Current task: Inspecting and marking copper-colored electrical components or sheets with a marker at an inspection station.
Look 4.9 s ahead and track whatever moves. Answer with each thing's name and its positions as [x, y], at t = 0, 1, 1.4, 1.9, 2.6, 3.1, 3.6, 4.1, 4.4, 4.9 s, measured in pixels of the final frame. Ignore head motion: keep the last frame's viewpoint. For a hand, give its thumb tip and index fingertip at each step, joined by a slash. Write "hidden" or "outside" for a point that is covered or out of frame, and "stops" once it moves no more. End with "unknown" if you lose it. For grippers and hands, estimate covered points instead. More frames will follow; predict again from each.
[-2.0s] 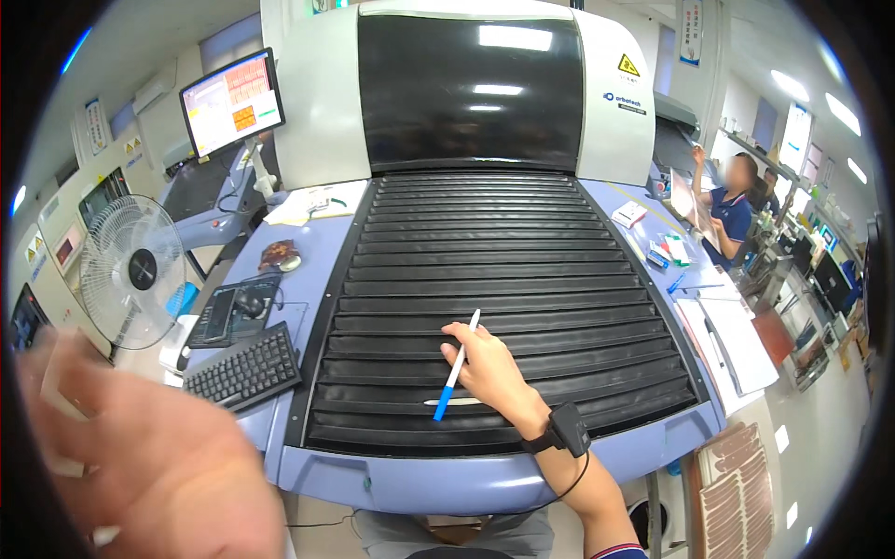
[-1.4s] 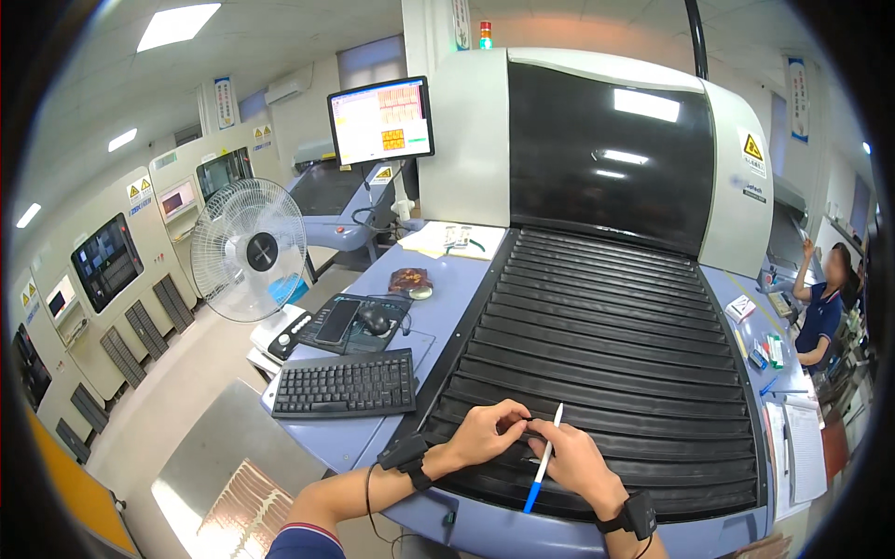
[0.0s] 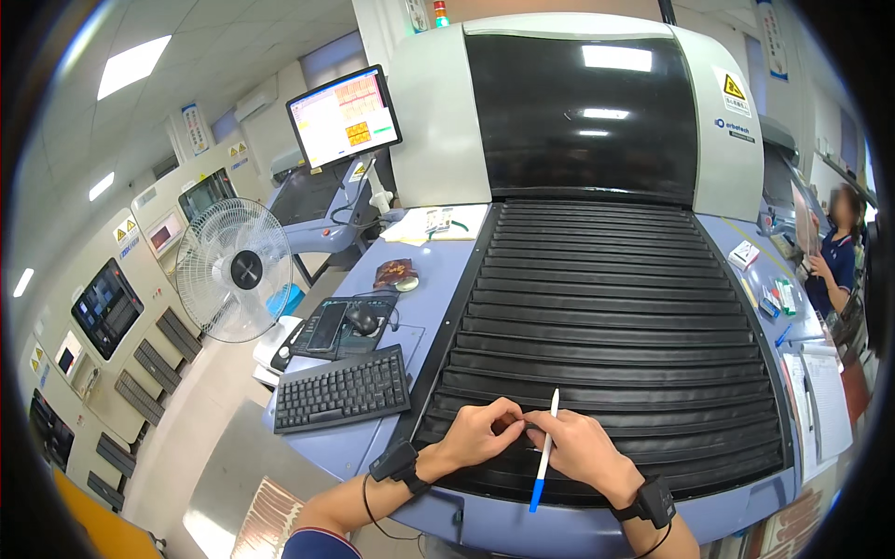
white marker with blue cap: [545, 451] [547, 455] [544, 452] [546, 453] [551, 448] [555, 440] [594, 409] [605, 397] [602, 389] [679, 509]
copper patterned circuit sheet: hidden hidden hidden hidden hidden [541, 207] [541, 207] [550, 329] [556, 322] [461, 428]
left hand: [521, 423]/[519, 412] [523, 425]/[519, 417] [521, 423]/[516, 417] [521, 426]/[516, 419] [518, 410]/[511, 405] [493, 380]/[486, 380] [475, 368]/[468, 360] [482, 383]/[466, 351] [461, 351]/[442, 325] [402, 503]/[382, 462]
right hand: [531, 437]/[531, 419] [534, 437]/[534, 422] [534, 435]/[534, 421] [531, 436]/[531, 422] [538, 433]/[536, 413] [543, 425]/[543, 405] [583, 387]/[584, 368] [592, 382]/[597, 363] [591, 380]/[601, 358] [649, 488]/[645, 463]

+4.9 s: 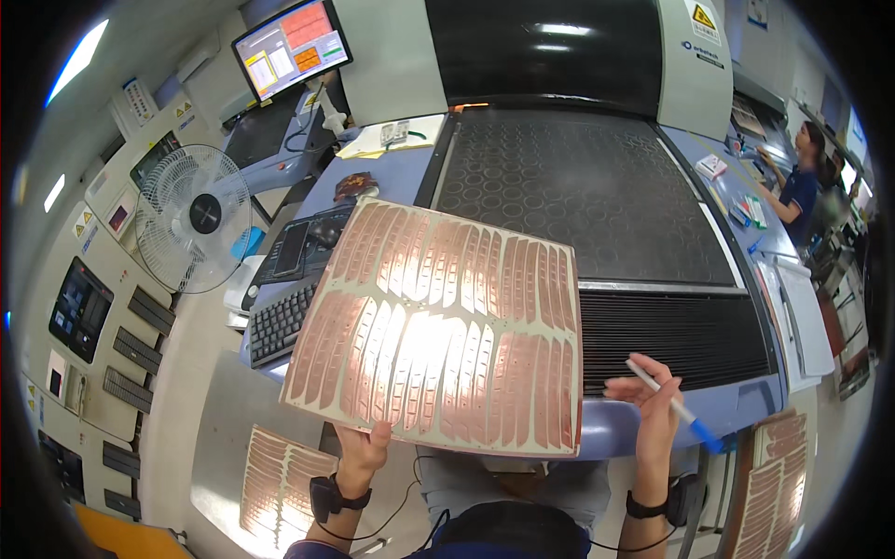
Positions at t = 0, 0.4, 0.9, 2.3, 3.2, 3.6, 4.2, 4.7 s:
white marker with blue cap: [674, 405] [657, 374] [643, 375] [635, 381] [681, 376] [681, 370] [685, 368] [779, 419]
copper patterned circuit sheet: [441, 324] [452, 336] [487, 328] [493, 329] [195, 447] [276, 485] [259, 483] [306, 483]
left hand: [390, 421]/[363, 381] [390, 432]/[357, 386] [354, 430]/[318, 391] [350, 422]/[319, 384] [252, 525]/[251, 514] [319, 545]/[322, 541] [341, 516]/[317, 509] [336, 505]/[326, 494]
right hand: [642, 382]/[632, 357] [614, 367]/[609, 367] [598, 369]/[598, 371] [591, 375]/[593, 377] [648, 355]/[642, 357] [648, 354]/[643, 356] [650, 351]/[644, 353] [769, 433]/[767, 416]

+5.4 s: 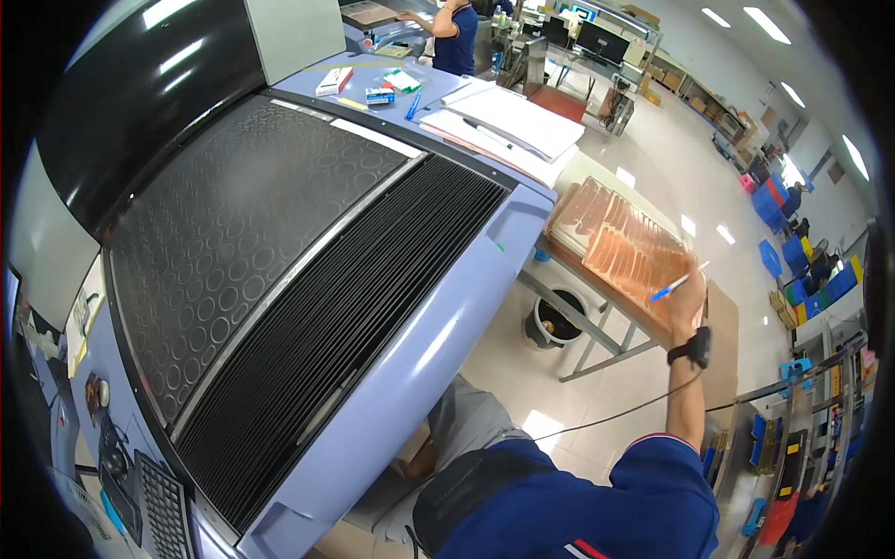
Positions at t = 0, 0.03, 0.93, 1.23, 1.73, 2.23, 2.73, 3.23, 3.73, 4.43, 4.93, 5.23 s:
white marker with blue cap: [678, 282] [696, 271] [396, 229] [241, 353] [248, 378] [244, 381] [234, 376] [239, 378] [245, 370] [244, 301] [247, 310] [244, 315]
copper patterned circuit sheet: [643, 259] [692, 222] [234, 42] [173, 299] [175, 309] [178, 307] [169, 311] [115, 236] hidden hidden hidden hidden
dark red and gold snack pouch: [95, 395] [95, 395] [95, 395] [95, 395] [95, 395] [95, 395] [95, 395] [95, 395] [93, 383] [187, 353] [213, 377] [203, 384]
left hand: outside/[232, 557] outside/[232, 552] outside/[240, 549] outside/[242, 545] outside/[246, 551] outside [161, 487]/[153, 482] [99, 419]/[93, 422] [101, 394]/[99, 396] [160, 408]/[168, 393] [207, 419]/[182, 400] [206, 432]/[188, 409]
right hand: [682, 277]/[687, 259] [697, 259]/[705, 245] [365, 145]/[352, 134] [222, 364]/[214, 334] [233, 394]/[221, 355] [234, 401]/[219, 360] [215, 384]/[202, 354] [211, 377]/[202, 356] [220, 372]/[208, 348] [196, 315]/[195, 304] [202, 339]/[201, 326] [197, 346]/[194, 335]

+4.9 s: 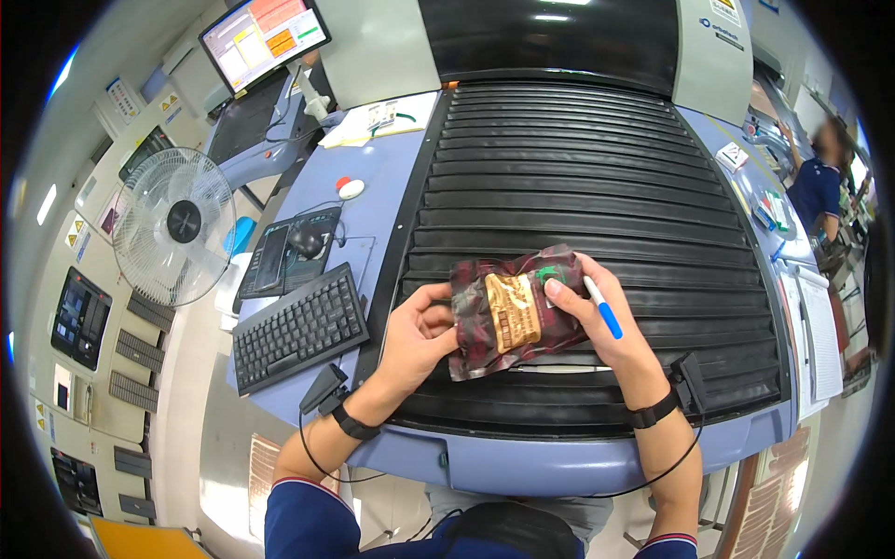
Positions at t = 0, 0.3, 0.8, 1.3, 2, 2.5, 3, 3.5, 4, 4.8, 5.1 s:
white marker with blue cap: [601, 305] [602, 309] [532, 322] [563, 329] outside [684, 541] [640, 553] [636, 544] [664, 530] [580, 318] [612, 287]
dark red and gold snack pouch: [515, 310] [510, 309] [481, 328] [477, 334] [439, 291] [435, 289] [490, 404] [570, 482] [601, 478] [467, 288] [402, 180]
left hand: [467, 327]/[456, 288] [452, 333]/[457, 302] [438, 340]/[443, 324] [452, 346]/[454, 316] [396, 295]/[404, 270] [390, 294]/[396, 271] [432, 400]/[432, 349] [489, 506]/[507, 495] outside [415, 330]/[417, 344] [374, 172]/[378, 180]
right hand: [547, 284]/[543, 265] [543, 287]/[537, 269] [487, 301]/[490, 284] [505, 306]/[491, 299] outside [688, 520]/[687, 514] [632, 524]/[645, 480] [614, 500]/[618, 474] [638, 494]/[635, 450] [529, 282]/[524, 269] [581, 255]/[575, 244]

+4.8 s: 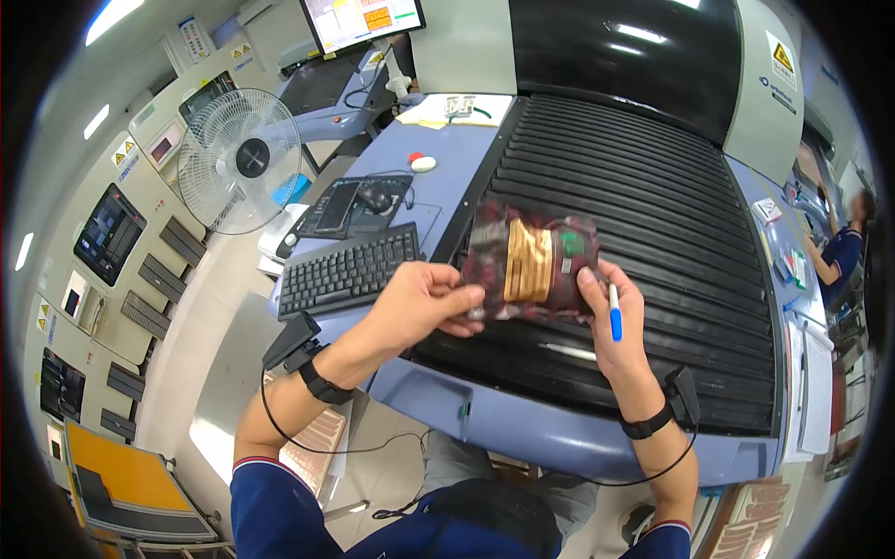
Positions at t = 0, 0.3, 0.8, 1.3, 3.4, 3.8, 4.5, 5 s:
white marker with blue cap: [615, 312] [644, 297] [639, 308] [653, 293] [591, 316] [588, 319] [562, 332] [555, 342]
copper patterned circuit sheet: hidden hidden [612, 106] [612, 106] [576, 220] [582, 223] [609, 176] [609, 176]
dark red and gold snack pouch: [531, 263] [484, 166] [423, 153] stops
left hand: [484, 286]/[479, 300] [461, 153]/[463, 161] [478, 178]/[473, 180] [492, 256]/[485, 249] [491, 279]/[477, 247] [348, 294]/[329, 281] [541, 294]/[540, 285] [535, 311]/[537, 303]
right hand: [581, 270]/[577, 262] [624, 263]/[620, 255] [622, 277]/[623, 262] [640, 284]/[645, 257] [572, 315]/[587, 282] [573, 316]/[588, 290] [554, 315]/[554, 297] [547, 323]/[550, 313]

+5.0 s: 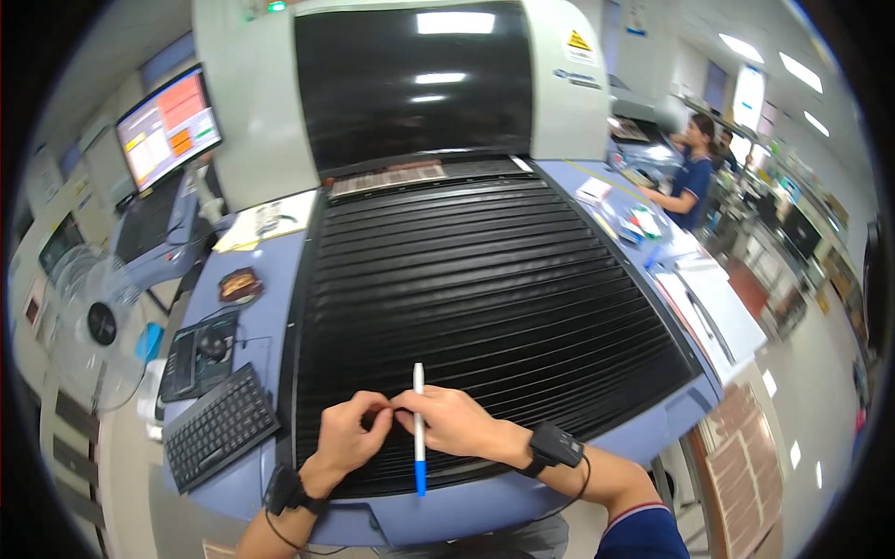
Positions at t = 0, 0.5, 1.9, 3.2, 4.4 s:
white marker with blue cap: [420, 429] [430, 420] [429, 423] [415, 430] [456, 400]
left hand: [388, 409]/[386, 400] [398, 399]/[393, 392] [398, 407]/[394, 398] [385, 409]/[383, 403] [409, 391]/[400, 386]
right hand: [403, 416]/[401, 405] [411, 410]/[403, 397] [409, 411]/[408, 402] [400, 414]/[406, 408] [424, 384]/[420, 375]

